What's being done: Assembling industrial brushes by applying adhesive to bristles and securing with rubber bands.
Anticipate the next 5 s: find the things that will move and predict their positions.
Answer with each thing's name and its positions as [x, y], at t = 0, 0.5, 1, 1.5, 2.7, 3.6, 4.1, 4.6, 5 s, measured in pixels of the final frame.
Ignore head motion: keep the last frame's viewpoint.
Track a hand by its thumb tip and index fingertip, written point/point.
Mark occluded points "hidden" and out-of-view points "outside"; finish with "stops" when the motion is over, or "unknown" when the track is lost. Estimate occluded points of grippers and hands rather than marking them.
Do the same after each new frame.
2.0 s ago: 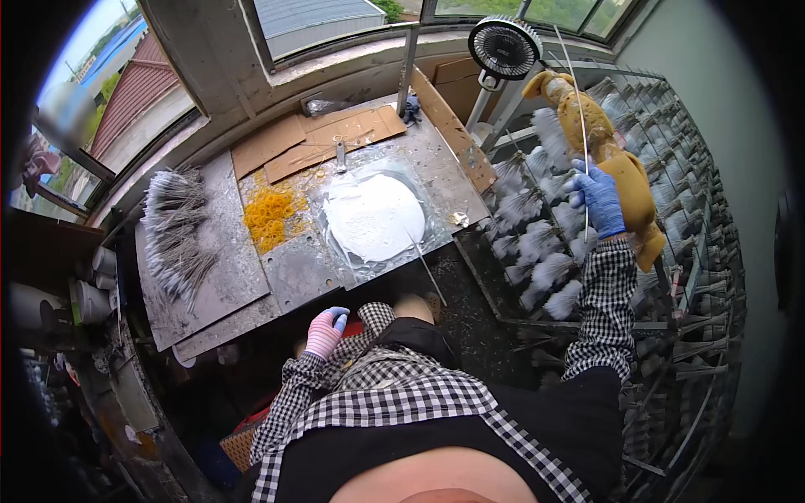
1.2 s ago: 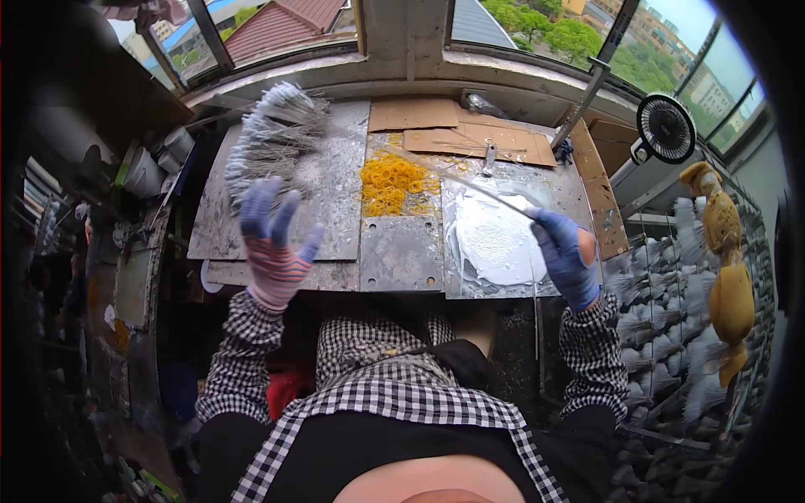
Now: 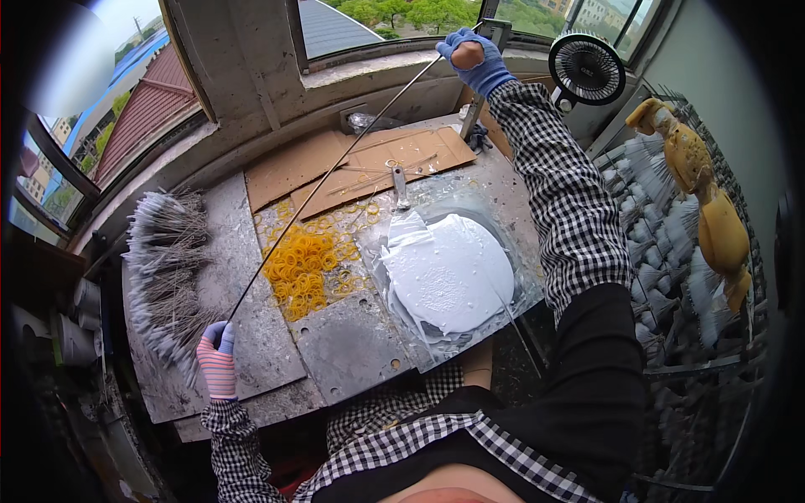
long thin metal rod: [330, 172] [237, 65] [243, 62] [264, 73] hidden [321, 120] [296, 69] [296, 62] [253, 71]
left hand: [229, 326]/[229, 325] [92, 169]/[96, 154] [105, 155]/[104, 151] [124, 180]/[116, 191] unknown
right hand: [438, 50]/[450, 48] [401, 20]/[410, 23] [408, 27]/[416, 28] [404, 27]/[412, 27] [212, 307]/[187, 248] [459, 22]/[451, 30] [465, 15]/[454, 20] [407, 19]/[395, 24] [429, 16]/[423, 24]

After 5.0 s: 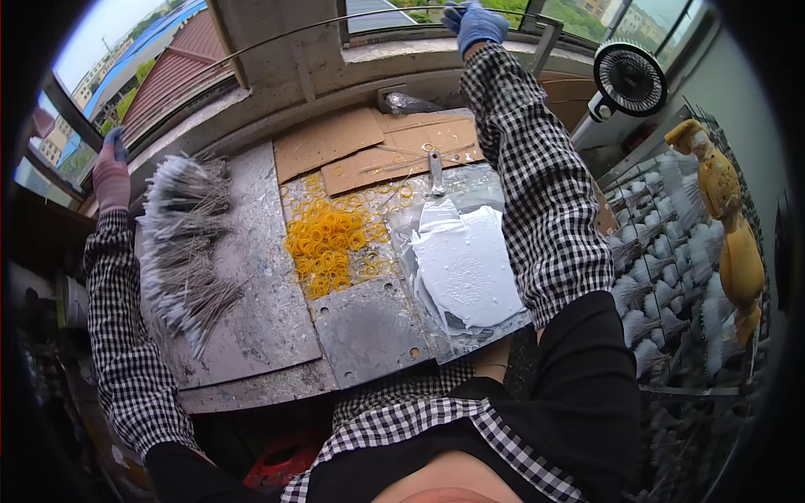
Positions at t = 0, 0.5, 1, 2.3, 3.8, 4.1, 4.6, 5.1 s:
long thin metal rod: [283, 36] [342, 14] [342, 14] [342, 14] [342, 14] [342, 14] [342, 14] hidden
large bundle of wire-handled brushes: hidden hidden [181, 300] [201, 350] [219, 380] [214, 388] [192, 403] [194, 421]
left hand: [119, 138]/[121, 125] [218, 320]/[198, 284] [194, 307]/[176, 277] [223, 360]/[200, 333] [232, 379]/[220, 361] [226, 379]/[221, 367] [199, 404]/[180, 392] [194, 415]/[184, 406]
right hand: [474, 1]/[466, 8] [309, 156]/[309, 153] [178, 276]/[172, 264] [184, 265]/[182, 265] [194, 274]/[193, 272] [184, 333]/[172, 337] [195, 350]/[194, 342] [219, 366]/[219, 361]

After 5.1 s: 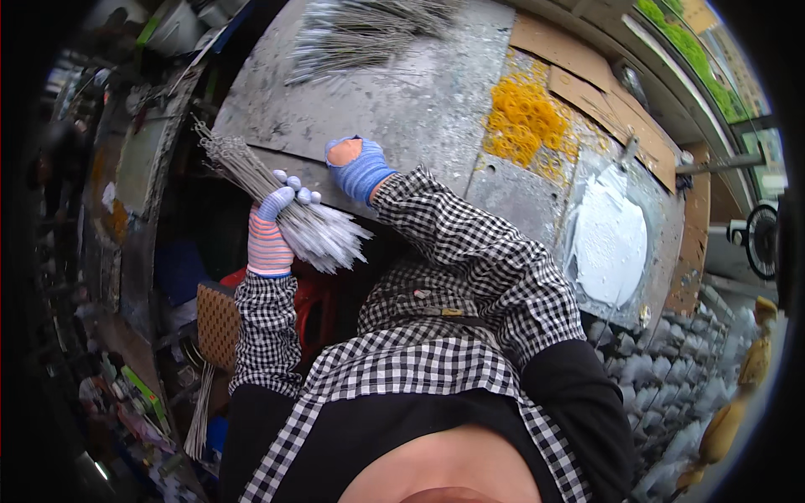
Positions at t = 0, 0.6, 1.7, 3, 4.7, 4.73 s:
large bundle of wire-handled brushes: [283, 201] [563, 225] hidden [486, 254] [500, 236] [503, 231]
left hand: [289, 195]/[282, 178] [560, 236]/[583, 204] [524, 250]/[538, 224] [474, 249]/[499, 207] [441, 286]/[445, 282] [449, 288]/[453, 285]
right hand: [338, 165]/[339, 161] [528, 202]/[583, 155] [462, 246]/[456, 134] [481, 240]/[498, 206] [493, 295]/[498, 289] [488, 290]/[492, 289]

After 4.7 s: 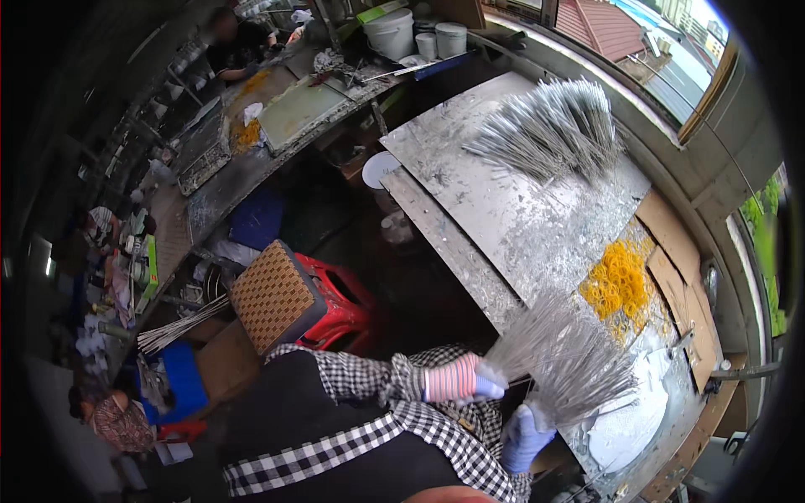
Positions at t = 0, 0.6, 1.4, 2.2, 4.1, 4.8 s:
large bundle of wire-handled brushes: [562, 371] [559, 364] [562, 361] [525, 374] [522, 415] [592, 334]
left hand: [494, 393]/[496, 393] [480, 373]/[483, 366] [486, 387]/[487, 388] [493, 409]/[504, 399] [522, 456]/[587, 413] [604, 364]/[621, 333]
right hand: [522, 411]/[525, 412] [521, 395]/[518, 400] [529, 379]/[522, 387] [509, 403]/[496, 388] [484, 420]/[515, 375] [546, 359]/[572, 339]

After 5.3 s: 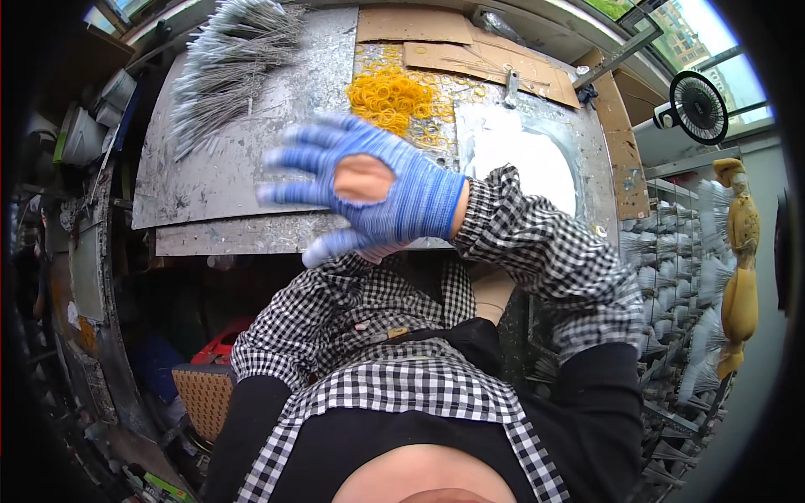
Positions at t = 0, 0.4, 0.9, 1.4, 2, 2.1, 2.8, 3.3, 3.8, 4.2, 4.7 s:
large bundle of wire-handled brushes: [397, 200] [400, 230] [404, 212] [383, 149] [407, 219] [405, 237] [403, 247] [404, 245] [434, 238] [421, 222] [434, 190]
small bundle of wire-handled brushes: hidden hidden hidden hidden hidden hidden hidden hidden [357, 236] [363, 219] [324, 219]
left hand: [432, 214]/[430, 181] [427, 201]/[426, 169] [422, 192]/[421, 160] [415, 179]/[411, 154] [394, 242]/[406, 185] [388, 239]/[400, 187] [397, 294]/[406, 287] [400, 295]/[394, 279] [360, 282]/[357, 275] [395, 264]/[391, 268] [365, 269]/[361, 265]
right hand: [304, 258]/[259, 168] [299, 253]/[259, 171] [293, 235]/[286, 157] [394, 227]/[405, 86] [389, 241]/[390, 196] [393, 238]/[394, 196] [396, 304]/[392, 281] [396, 297]/[388, 276] [428, 299]/[420, 292] [414, 282]/[422, 297] [410, 251]/[407, 250]

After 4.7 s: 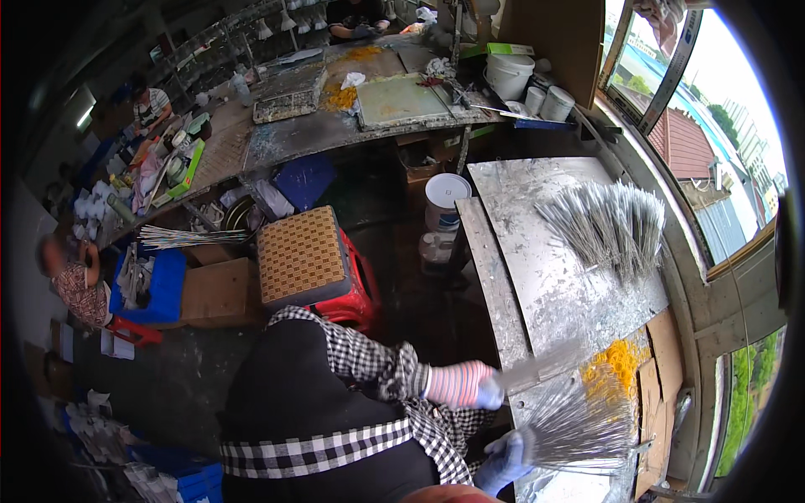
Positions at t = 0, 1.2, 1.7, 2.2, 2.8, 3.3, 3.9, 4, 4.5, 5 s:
large bundle of wire-handled brushes: [569, 436] [505, 435] [542, 446] [560, 439] [578, 421] [594, 402] [580, 431] [587, 415] [580, 427] [561, 457]
small bundle of wire-handled brushes: [535, 368] [575, 292] stops
left hand: [495, 407]/[495, 402] [480, 362]/[500, 342] [537, 483]/[575, 471] [565, 457]/[578, 448] [563, 440]/[573, 433] [624, 433]/[623, 412] [596, 463]/[617, 446] [591, 454]/[609, 439] [579, 455]/[600, 443] [571, 449]/[584, 445]
right hand: [520, 437]/[513, 433] [466, 443]/[470, 439] [481, 447]/[524, 425] [624, 433]/[671, 398] [575, 397]/[605, 344] [567, 408]/[599, 403] [546, 407]/[569, 408] [540, 404]/[565, 407] [537, 406]/[571, 405] [539, 403]/[572, 399]

